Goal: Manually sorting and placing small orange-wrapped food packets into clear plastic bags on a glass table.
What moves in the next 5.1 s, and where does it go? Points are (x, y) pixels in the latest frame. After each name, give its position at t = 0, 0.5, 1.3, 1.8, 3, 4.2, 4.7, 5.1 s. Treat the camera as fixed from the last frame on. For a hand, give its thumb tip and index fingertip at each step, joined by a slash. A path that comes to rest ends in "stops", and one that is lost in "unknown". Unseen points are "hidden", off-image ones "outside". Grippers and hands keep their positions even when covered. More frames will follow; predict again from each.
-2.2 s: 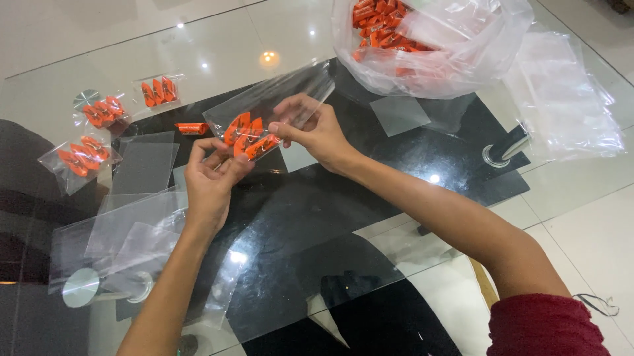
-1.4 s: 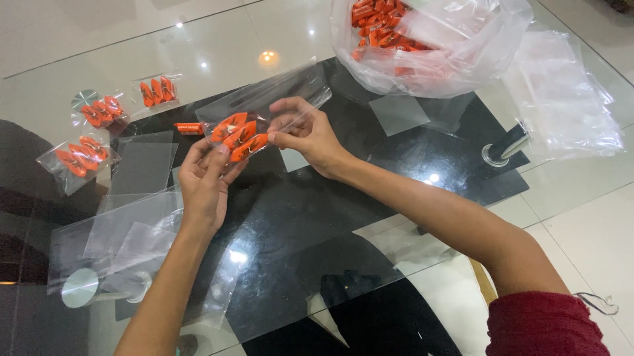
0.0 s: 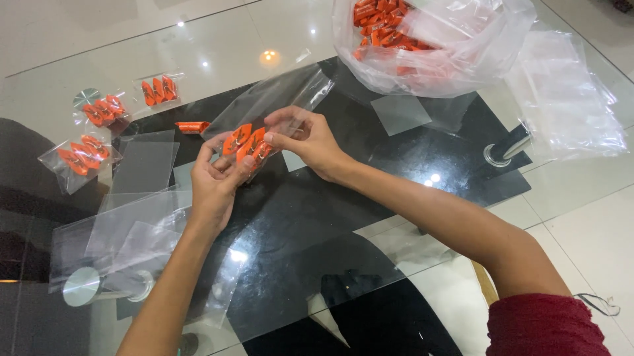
clear plastic bag with three orange clips: (250, 141) (254, 147) (249, 145) (249, 152) (258, 159) (258, 165) (265, 163) (268, 163)
left hand: (254, 155)/(233, 134) (257, 163)/(244, 145) (248, 150)/(243, 136) (240, 147)/(214, 129) (224, 145)/(196, 132) (236, 149)/(227, 137) (226, 141)/(228, 145) (220, 137)/(236, 165)
right hand: (263, 139)/(264, 121) (257, 144)/(258, 133) (259, 140)/(257, 133) (262, 133)/(256, 132) (267, 126)/(264, 122) (261, 143)/(258, 128) (262, 129)/(262, 123) (268, 125)/(268, 130)

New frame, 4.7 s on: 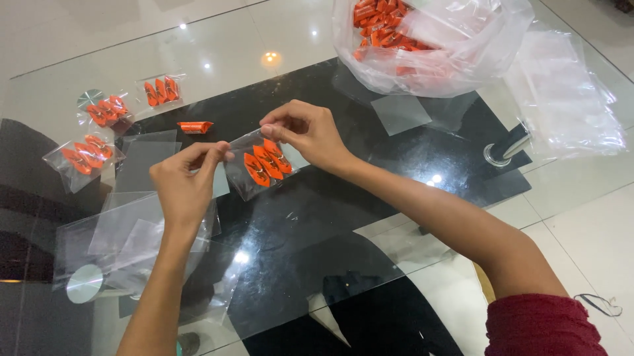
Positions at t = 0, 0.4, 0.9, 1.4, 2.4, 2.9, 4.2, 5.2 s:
clear plastic bag with three orange clips: (266, 162) (268, 163) (256, 144) (250, 138) (243, 135) (245, 138) (251, 146) (129, 119)
left hand: (227, 140)/(229, 145) (221, 136)/(236, 164) (254, 158)/(234, 139) (245, 150)/(229, 135) (258, 158)/(231, 133) (250, 150)/(234, 131) (218, 143)/(227, 135) (137, 137)/(112, 129)
right hand: (263, 129)/(262, 123) (268, 124)/(269, 130) (261, 137)/(262, 109) (267, 126)/(265, 116) (268, 131)/(267, 106) (267, 139)/(263, 117) (267, 129)/(264, 124) (274, 133)/(266, 125)

